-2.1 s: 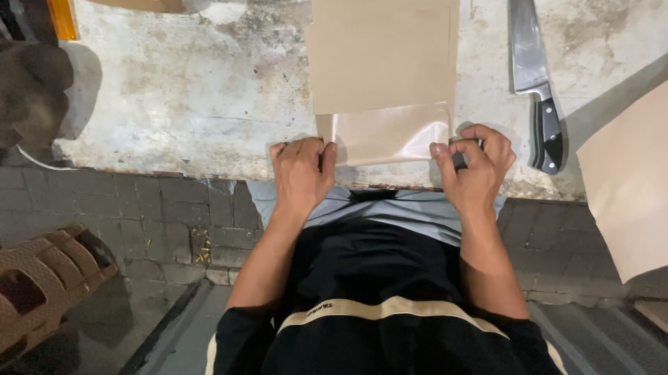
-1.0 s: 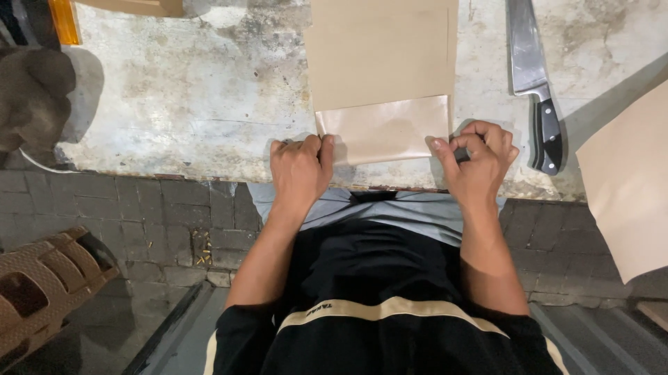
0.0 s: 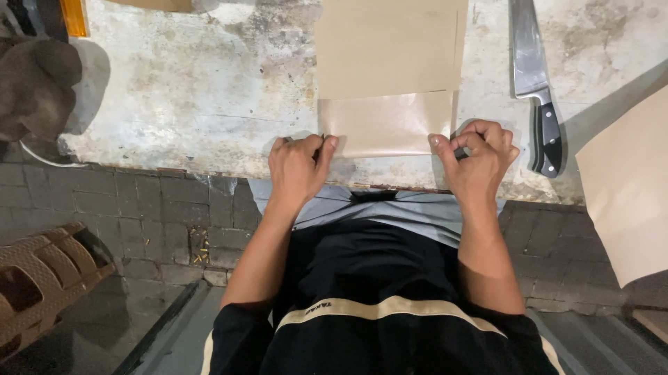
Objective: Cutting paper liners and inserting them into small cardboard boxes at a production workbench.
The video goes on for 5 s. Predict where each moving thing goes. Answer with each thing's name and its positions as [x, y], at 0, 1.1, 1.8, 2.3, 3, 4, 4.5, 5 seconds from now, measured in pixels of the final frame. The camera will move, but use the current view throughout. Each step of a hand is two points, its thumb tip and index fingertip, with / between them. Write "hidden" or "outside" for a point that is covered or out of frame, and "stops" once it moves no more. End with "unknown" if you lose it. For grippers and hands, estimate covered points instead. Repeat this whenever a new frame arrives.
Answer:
glossy tan paper liner: [386, 125] [385, 125] [386, 127] [385, 131] [387, 133] [385, 134] [387, 137] [397, 193]
left hand: [335, 139]/[320, 161] [331, 134]/[322, 156] [375, 146]/[361, 127] [383, 152]/[354, 126] [375, 154]/[354, 127] [341, 164]/[290, 93] [359, 193]/[348, 156] [343, 223]/[349, 220]
right hand: [435, 135]/[453, 155] [436, 139]/[453, 155] [436, 139]/[453, 155] [408, 154]/[442, 154] [471, 150]/[507, 148] [423, 154]/[457, 141] [446, 170]/[467, 158] [435, 206]/[438, 162]

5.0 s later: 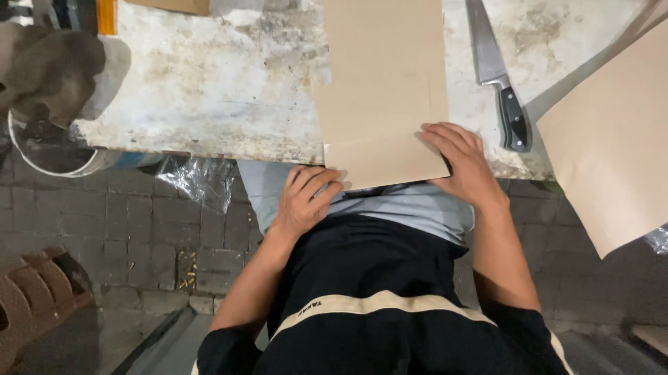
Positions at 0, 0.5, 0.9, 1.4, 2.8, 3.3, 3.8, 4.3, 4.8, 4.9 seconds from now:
glossy tan paper liner: [386, 160] [395, 157] [382, 134] [374, 117] [375, 117] [376, 115] [377, 115] [356, 107] stops
left hand: [338, 186]/[344, 186] [333, 157]/[342, 152] [330, 153]/[331, 154] [329, 148]/[338, 130] [362, 134]/[339, 106] [364, 134]/[340, 100] [354, 147]/[337, 100] [345, 151]/[311, 120] [347, 153]/[308, 118] [341, 158]/[304, 120]
right hand: [421, 181]/[421, 135] [435, 145]/[429, 133] [430, 136]/[444, 138] [419, 125]/[437, 135] [413, 124]/[437, 135] [387, 139]/[411, 124] [409, 142]/[440, 121] [464, 139]/[486, 133] [363, 161]/[357, 128] [367, 156]/[358, 128]

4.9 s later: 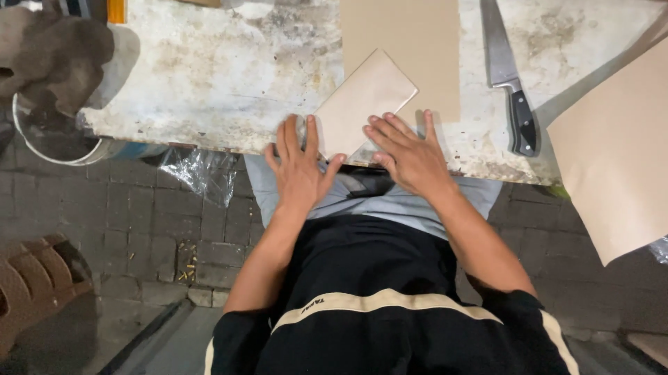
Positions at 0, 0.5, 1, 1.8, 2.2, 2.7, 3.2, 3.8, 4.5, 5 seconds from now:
black-handled chef's knife: [504, 71] [504, 71] [504, 75] [436, 216] [424, 193] [402, 173] [406, 168] [412, 170] [412, 171] [409, 161]
glossy tan paper liner: [362, 105] [360, 104] [352, 93] [364, 92] [367, 98] [366, 102] [368, 99] [372, 111] [383, 134] [379, 135]
large tan paper sheet: [402, 46] [402, 46] [403, 47] [409, 48] [409, 48] [409, 48] [409, 48] [418, 58] [420, 69] [423, 67]
left hand: [346, 157]/[310, 117] [351, 167]/[350, 144] [359, 162]/[357, 123] [372, 140]/[369, 134] [393, 150]/[392, 125] [394, 153]/[403, 122] [405, 146]/[401, 100] [405, 157]/[396, 107] [400, 141]/[390, 93] [400, 143]/[389, 95]
right hand: [373, 155]/[365, 127] [407, 127]/[415, 96] [509, 121]/[531, 96] [452, 256]/[452, 237] [434, 235]/[435, 214] [403, 221]/[407, 207] [399, 200]/[405, 216] [402, 206]/[409, 221] [404, 206]/[407, 216] [399, 196]/[398, 203]

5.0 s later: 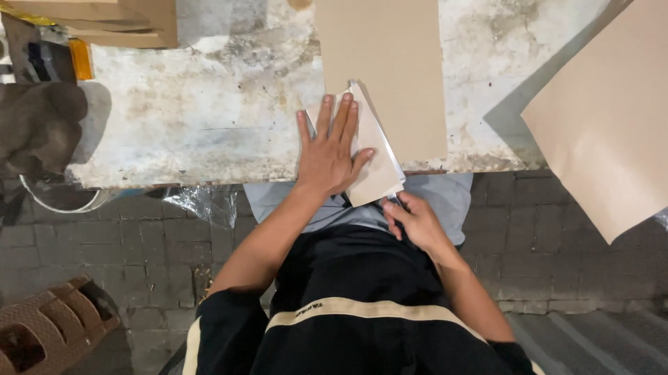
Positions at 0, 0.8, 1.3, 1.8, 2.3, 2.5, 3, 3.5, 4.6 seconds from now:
black-handled chef's knife: [388, 167] [414, 160] [471, 86] [463, 78] [462, 82] [462, 82] [462, 82] [462, 82] [458, 166]
glossy tan paper liner: [353, 146] [355, 149] [349, 149] [299, 72] [267, 105] [301, 153] [363, 148] [381, 155] [337, 114]
left hand: [374, 151]/[356, 105] [374, 153]/[357, 106] [334, 135]/[314, 72] [249, 67]/[248, 77] [252, 161]/[244, 152] [301, 193]/[298, 197] [370, 224]/[345, 193] [360, 190]/[347, 141] [319, 93]/[329, 95]
right hand: [384, 203]/[385, 210] [409, 204]/[405, 205] [463, 135]/[482, 115] [464, 123]/[482, 95] [383, 160]/[393, 125] [382, 146]/[384, 114] [379, 154]/[389, 134] [382, 162]/[383, 151] [477, 214]/[483, 194]

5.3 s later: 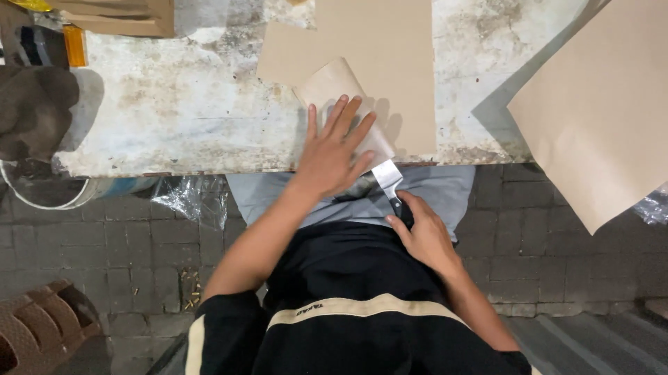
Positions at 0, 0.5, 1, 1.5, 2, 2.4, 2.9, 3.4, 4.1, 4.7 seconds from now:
black-handled chef's knife: [381, 167] [380, 164] [383, 159] [392, 156] [399, 165] [407, 187] [396, 168] [415, 154] [444, 81] [443, 76]
glossy tan paper liner: [344, 115] [349, 116] [346, 112] [347, 109] [348, 110] [360, 137] [362, 142] [360, 141] [338, 129] [317, 78]
left hand: [373, 153]/[376, 116] [384, 149]/[386, 115] [388, 147]/[381, 107] [391, 149]/[372, 103] [388, 149]/[371, 104] [397, 175]/[382, 125] [386, 144]/[361, 100] [384, 140]/[362, 96] [354, 126]/[320, 75] [314, 66]/[268, 35]
right hand: [388, 217]/[397, 191] [381, 203]/[379, 195] [386, 191]/[386, 194] [397, 190]/[397, 194] [406, 197]/[408, 210] [411, 220]/[409, 226] [398, 206]/[396, 212] [414, 195]/[407, 195] [465, 123]/[466, 95] [411, 225]/[412, 212]

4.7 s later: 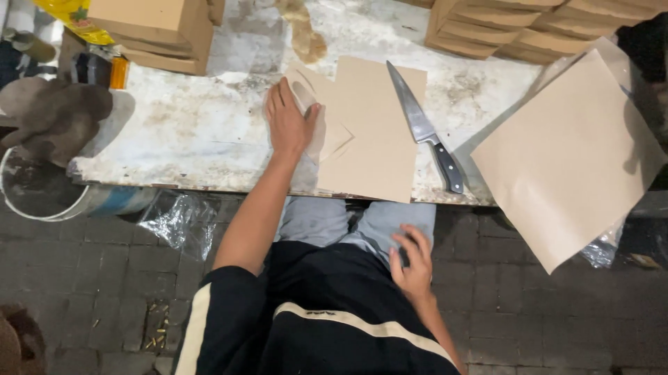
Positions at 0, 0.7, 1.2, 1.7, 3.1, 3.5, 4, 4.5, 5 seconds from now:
glossy tan paper liner: [318, 118] [308, 111] [311, 109] [303, 117] hidden hidden hidden [340, 169] [458, 123]
small brown cardboard clamshell box: hidden hidden hidden hidden [351, 124] [353, 133] [328, 122] [266, 133] [314, 127]
left hand: [317, 108]/[283, 81] [305, 116]/[277, 93] [300, 112]/[276, 85] [290, 114]/[276, 92] [349, 176]/[331, 124] [347, 170]/[344, 137] [279, 69]/[279, 75] [197, 96]/[209, 98] [265, 74]/[273, 78]
right hand: [392, 248]/[393, 236] [352, 231]/[346, 229] [372, 221]/[364, 219] [368, 212]/[362, 212] [358, 151]/[351, 138] [374, 160]/[400, 129] [370, 167]/[386, 141] [348, 176]/[349, 171] [506, 143]/[509, 147]

